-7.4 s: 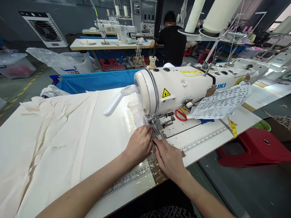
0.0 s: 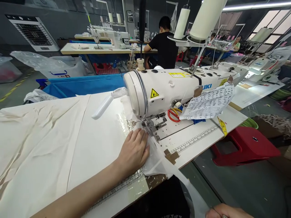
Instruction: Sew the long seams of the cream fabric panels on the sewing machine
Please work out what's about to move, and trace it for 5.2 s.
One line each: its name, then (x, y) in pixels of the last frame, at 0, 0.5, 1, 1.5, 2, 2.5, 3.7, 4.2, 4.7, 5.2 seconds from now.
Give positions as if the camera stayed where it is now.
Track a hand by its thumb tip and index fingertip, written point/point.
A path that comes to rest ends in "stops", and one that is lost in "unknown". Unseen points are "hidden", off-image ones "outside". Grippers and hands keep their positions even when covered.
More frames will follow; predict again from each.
wooden-handled awl: hidden hidden hidden (185, 174) (172, 182) (177, 178) (171, 171) (154, 185) hidden hidden
cream fabric panel: (166, 167) (171, 168) (174, 173) (168, 170) (157, 171) (158, 163) (156, 157) (148, 161) (153, 147) (152, 146)
left hand: (149, 145)/(148, 134) (150, 147)/(149, 135) (149, 146)/(149, 135) (148, 142)/(148, 133) (143, 141)/(146, 133) (143, 137)/(145, 130) (144, 140)/(146, 131) (142, 131)/(144, 133) stops

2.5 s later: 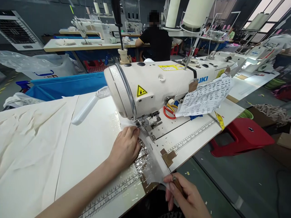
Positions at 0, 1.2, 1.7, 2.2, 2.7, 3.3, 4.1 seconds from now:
wooden-handled awl: (175, 180) (167, 175) (148, 195) hidden hidden hidden hidden
cream fabric panel: (154, 165) (152, 159) (143, 165) (149, 149) (147, 147) (145, 149) (146, 150)
left hand: (137, 139)/(140, 130) (139, 141)/(141, 131) (136, 132)/(138, 133) (138, 132)/(138, 133) (137, 131)/(137, 131) (137, 132)/(137, 130) (135, 131)/(139, 132)
right hand: (170, 180)/(164, 183) (162, 176)/(154, 174) (156, 192)/(142, 184) (155, 145)/(150, 141) (152, 145)/(147, 141) (151, 144)/(146, 140) (150, 145)/(147, 137)

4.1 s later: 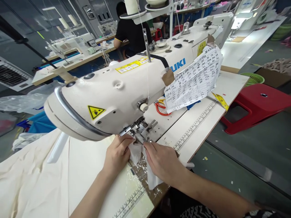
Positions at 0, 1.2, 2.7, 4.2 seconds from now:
wooden-handled awl: hidden (187, 176) (163, 164) (115, 209)
cream fabric panel: (145, 159) (161, 167) (153, 177) (124, 201)
left hand: (129, 142)/(134, 141) (132, 155)/(138, 141) (129, 150)/(136, 143) (129, 143)/(134, 145)
right hand: (149, 151)/(144, 144) (183, 179)/(177, 180) (160, 167)/(154, 165) (124, 209)/(100, 210)

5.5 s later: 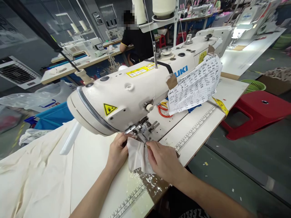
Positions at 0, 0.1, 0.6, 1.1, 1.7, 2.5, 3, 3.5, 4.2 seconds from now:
wooden-handled awl: hidden hidden hidden hidden hidden hidden (159, 168) (169, 176) (163, 165)
cream fabric panel: (138, 156) (138, 156) (139, 155) (138, 155) (138, 155) (138, 155) (147, 172) (153, 175) (153, 169)
left hand: (133, 140)/(135, 139) (133, 140)/(135, 139) (133, 139)/(135, 137) (133, 139)/(133, 139) (133, 139)/(133, 138) (132, 139)/(132, 140) (132, 145)/(140, 141) (135, 154)/(141, 141) (139, 153)/(141, 139)
right hand: (149, 148)/(146, 146) (149, 149)/(147, 146) (148, 149)/(145, 146) (149, 149)/(145, 146) (149, 149)/(145, 147) (149, 149)/(145, 146) (163, 170)/(155, 164) (180, 178)/(166, 171) (171, 168)/(162, 164)

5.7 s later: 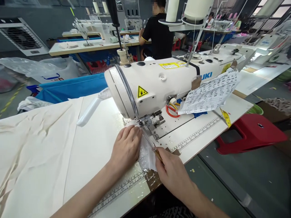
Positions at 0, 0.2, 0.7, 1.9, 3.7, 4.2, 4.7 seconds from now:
wooden-handled awl: (156, 152) (156, 153) (176, 156) (173, 154) (153, 151) (135, 156) (112, 162)
cream fabric panel: (145, 151) (147, 146) (137, 130) (132, 125) (129, 113) stops
left hand: (137, 140)/(142, 130) (148, 146)/(147, 134) (148, 146)/(147, 135) (147, 147)/(147, 134) (124, 149)/(131, 139) outside outside
right hand: (159, 156)/(153, 155) (162, 159)/(155, 155) (174, 156)/(173, 164) (174, 159)/(169, 149) (156, 160)/(150, 148) unknown

